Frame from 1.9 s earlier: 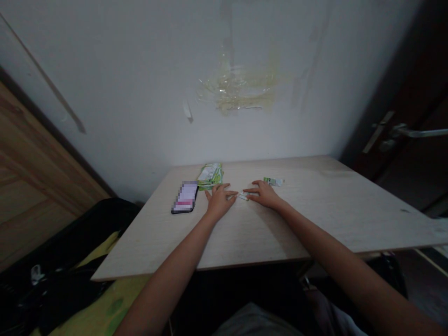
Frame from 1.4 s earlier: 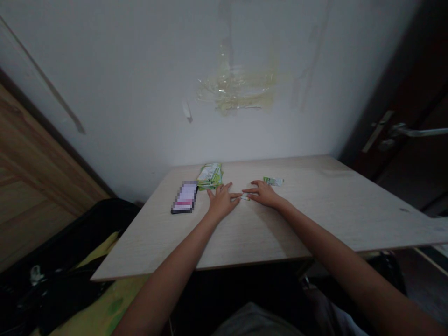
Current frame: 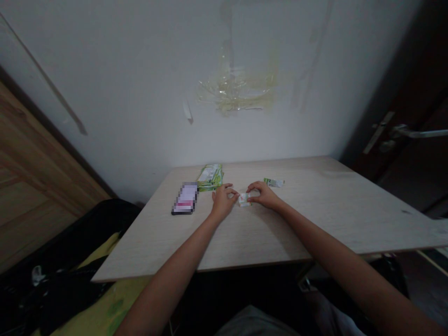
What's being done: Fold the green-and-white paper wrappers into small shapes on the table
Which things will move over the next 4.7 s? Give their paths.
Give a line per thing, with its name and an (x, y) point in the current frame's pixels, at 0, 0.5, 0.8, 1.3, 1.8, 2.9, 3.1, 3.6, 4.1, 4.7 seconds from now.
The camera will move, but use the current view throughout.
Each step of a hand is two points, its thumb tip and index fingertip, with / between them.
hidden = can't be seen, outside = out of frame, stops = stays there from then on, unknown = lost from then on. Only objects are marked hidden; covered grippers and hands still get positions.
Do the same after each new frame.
small folded green-and-white paper wrapper: (244, 198) (248, 190) (245, 194) stops

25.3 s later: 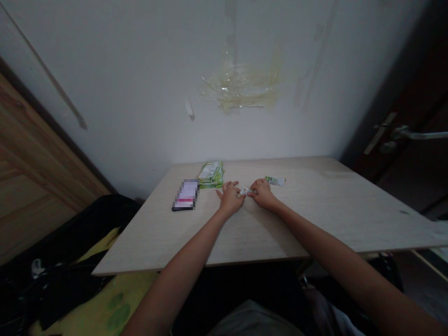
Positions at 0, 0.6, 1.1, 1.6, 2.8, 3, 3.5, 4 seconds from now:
left hand: (244, 195)/(243, 196) (242, 192)/(239, 195) (240, 192)/(239, 193) (244, 194)/(243, 195) (244, 194)/(241, 192) (244, 195)/(243, 187) stops

